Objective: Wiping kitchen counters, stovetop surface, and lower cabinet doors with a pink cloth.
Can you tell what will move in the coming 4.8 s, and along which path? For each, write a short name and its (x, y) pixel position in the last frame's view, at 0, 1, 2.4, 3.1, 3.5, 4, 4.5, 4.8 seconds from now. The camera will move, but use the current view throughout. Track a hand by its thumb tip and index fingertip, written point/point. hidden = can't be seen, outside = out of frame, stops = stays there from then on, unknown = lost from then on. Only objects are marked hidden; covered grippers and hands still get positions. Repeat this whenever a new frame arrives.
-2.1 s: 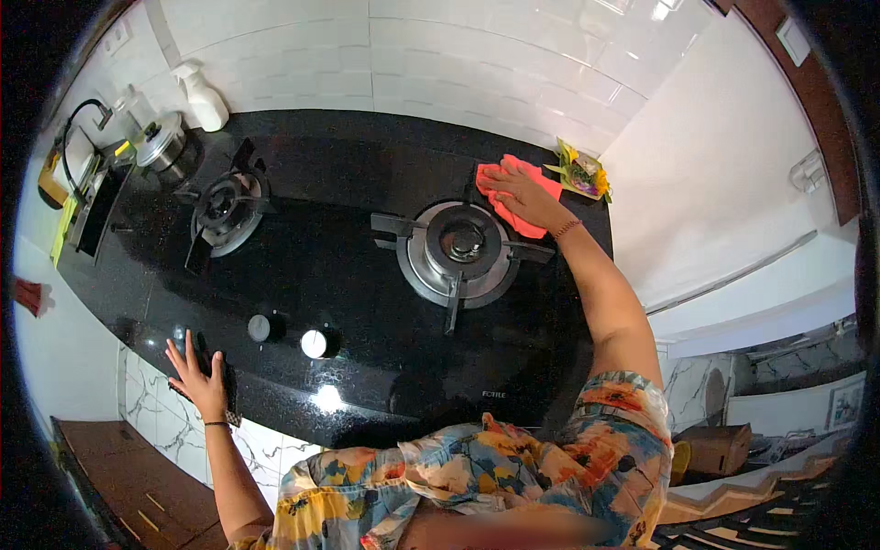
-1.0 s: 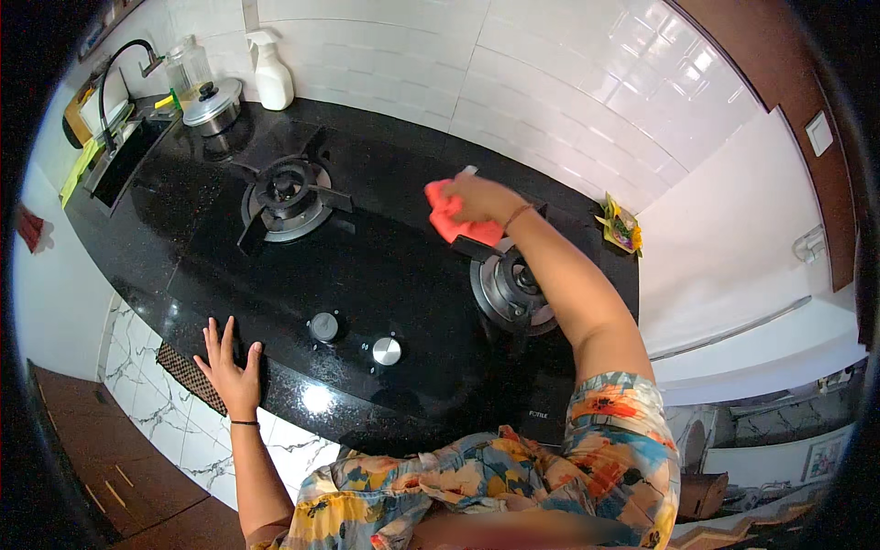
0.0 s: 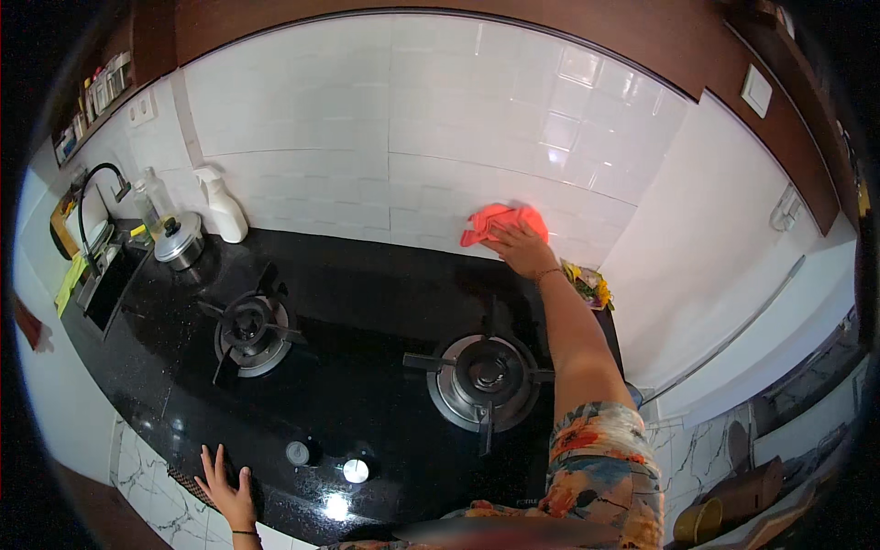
pink cloth: (506, 228) (608, 138) (464, 116) (491, 175) (587, 85) (674, 173) (542, 103) (422, 81)
left hand: (245, 474)/(219, 449) (237, 472)/(217, 450) (253, 471)/(219, 447) (270, 462)/(232, 434) (253, 501)/(210, 449) (191, 435)/(163, 394) (194, 438)/(173, 405) (203, 446)/(182, 413)
right hand: (498, 251)/(482, 231) (567, 140)/(596, 120) (455, 147)/(443, 123) (505, 160)/(493, 139) (629, 71)/(646, 68) (692, 160)/(687, 156) (539, 98)/(541, 101) (387, 73)/(416, 58)

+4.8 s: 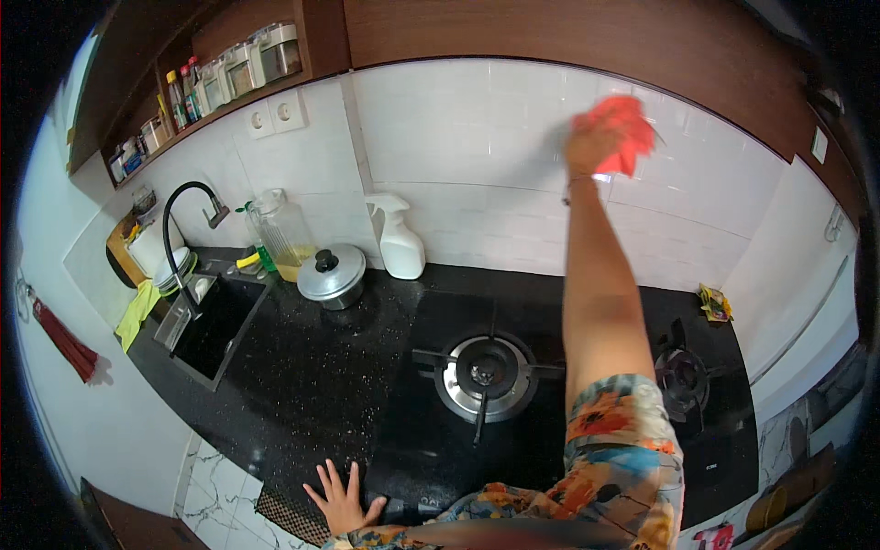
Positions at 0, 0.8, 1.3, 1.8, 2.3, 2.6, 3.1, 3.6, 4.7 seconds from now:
pink cloth: (615, 135) (638, 235) (505, 200) (642, 205) (518, 242) (537, 287) (532, 290) (535, 315) (586, 327)
right hand: (581, 121)/(607, 112) (633, 209)/(655, 215) (502, 213)/(500, 190) (591, 203)/(606, 194) (516, 249)/(507, 225) (549, 291)/(546, 282) (540, 285)/(547, 281) (509, 329)/(509, 302) (560, 336)/(572, 311)

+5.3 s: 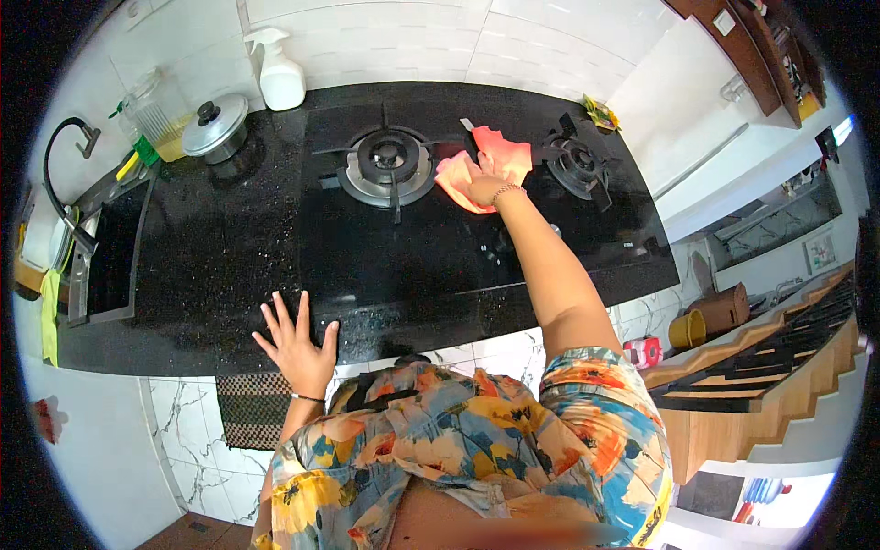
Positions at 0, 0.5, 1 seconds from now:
pink cloth: (484, 169) (448, 213) (424, 239)
right hand: (450, 184)/(464, 155) (426, 241)/(429, 209) (403, 265)/(412, 235)

